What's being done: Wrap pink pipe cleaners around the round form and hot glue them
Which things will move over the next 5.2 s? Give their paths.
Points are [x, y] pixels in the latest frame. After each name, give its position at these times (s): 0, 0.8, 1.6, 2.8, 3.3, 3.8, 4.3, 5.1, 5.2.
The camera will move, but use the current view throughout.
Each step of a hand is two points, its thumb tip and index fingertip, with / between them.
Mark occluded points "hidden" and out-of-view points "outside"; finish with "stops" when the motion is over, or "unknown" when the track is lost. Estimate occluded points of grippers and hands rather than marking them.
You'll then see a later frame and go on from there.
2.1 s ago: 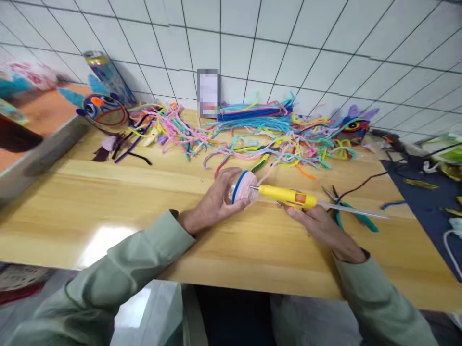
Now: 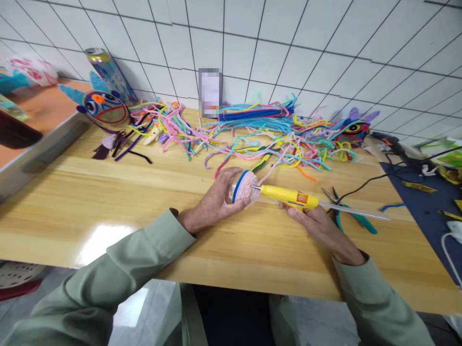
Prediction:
yellow hot glue gun: [290, 197] [290, 196] [290, 197] [290, 196] [313, 185] [373, 191] stops
right hand: [284, 209]/[276, 206] [284, 208]/[275, 207] [284, 208]/[276, 211] [283, 209]/[274, 206] [302, 198]/[292, 194] [371, 196]/[368, 186] [332, 180]/[326, 180] [262, 178]/[263, 180] [263, 177]/[265, 181]

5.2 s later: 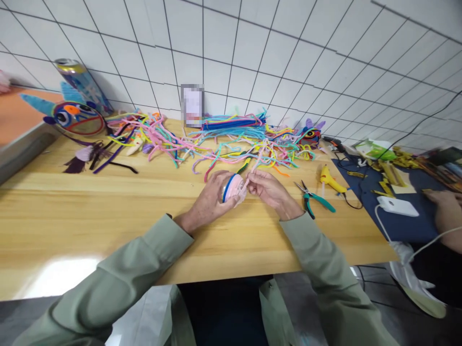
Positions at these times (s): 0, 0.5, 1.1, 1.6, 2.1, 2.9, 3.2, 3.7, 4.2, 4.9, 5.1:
round form wrapped in pink pipe cleaners with a blue stripe: [233, 188] [232, 189] [232, 190] [232, 190] [234, 192] [229, 195] stops
left hand: [235, 197]/[235, 176] [234, 196]/[233, 177] [236, 196]/[235, 177] [236, 197]/[235, 177] [233, 191]/[234, 178] [235, 190]/[228, 182] [236, 189]/[227, 183] [235, 192]/[227, 182] [233, 194]/[230, 182] [233, 194]/[233, 183] [234, 192]/[233, 185]
right hand: [248, 175]/[249, 179] [244, 179]/[246, 180] [240, 179]/[245, 184] [241, 180]/[243, 184] [239, 179]/[244, 185] [234, 184]/[239, 188] [233, 185]/[238, 187] [232, 186]/[235, 188] [235, 183]/[240, 187] stops

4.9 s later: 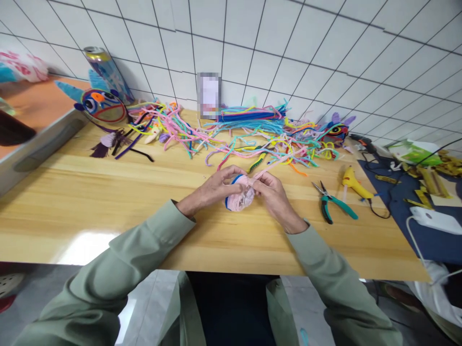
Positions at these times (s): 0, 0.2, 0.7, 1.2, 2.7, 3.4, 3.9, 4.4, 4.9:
teal-handled pliers: [330, 200] [330, 200] [330, 200] [329, 198] [269, 199] [267, 201] stops
right hand: [247, 180]/[253, 184] [247, 179]/[253, 183] [252, 177]/[257, 186] [319, 200]/[331, 196] [280, 208]/[271, 192] [276, 207]/[266, 193] stops

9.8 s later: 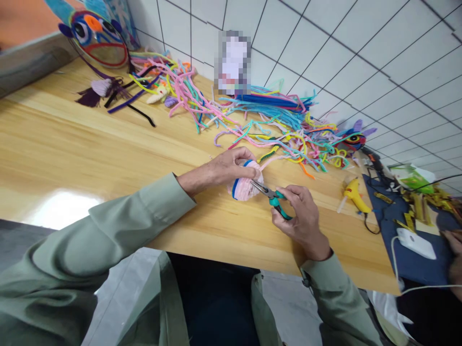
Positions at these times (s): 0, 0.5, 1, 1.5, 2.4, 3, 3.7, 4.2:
teal-handled pliers: [275, 198] [276, 198] [276, 198] [276, 198] [277, 199] [276, 198] [290, 198] [332, 203]
right hand: [275, 205]/[275, 188] [275, 205]/[275, 188] [275, 206]/[275, 187] [274, 205]/[274, 188] [274, 206]/[275, 187] [275, 205]/[274, 188] [287, 203]/[288, 193] [266, 194]/[271, 170]

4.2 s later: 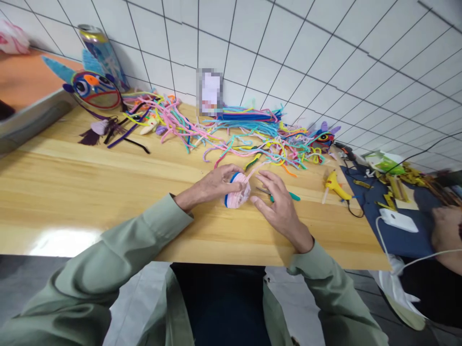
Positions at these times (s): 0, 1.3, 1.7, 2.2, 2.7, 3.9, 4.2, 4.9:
left hand: [243, 187]/[244, 177] [245, 186]/[247, 175] [247, 188]/[246, 174] [246, 188]/[248, 176] [248, 190]/[247, 177] [239, 195]/[241, 178] [240, 196]/[243, 179] [241, 200]/[246, 178]
right hand: [253, 196]/[253, 176] [247, 180]/[244, 182] [249, 180]/[245, 180] [250, 181]/[247, 184] [248, 183]/[246, 186] [286, 204]/[290, 190] [261, 200]/[259, 195] [244, 191]/[246, 183]

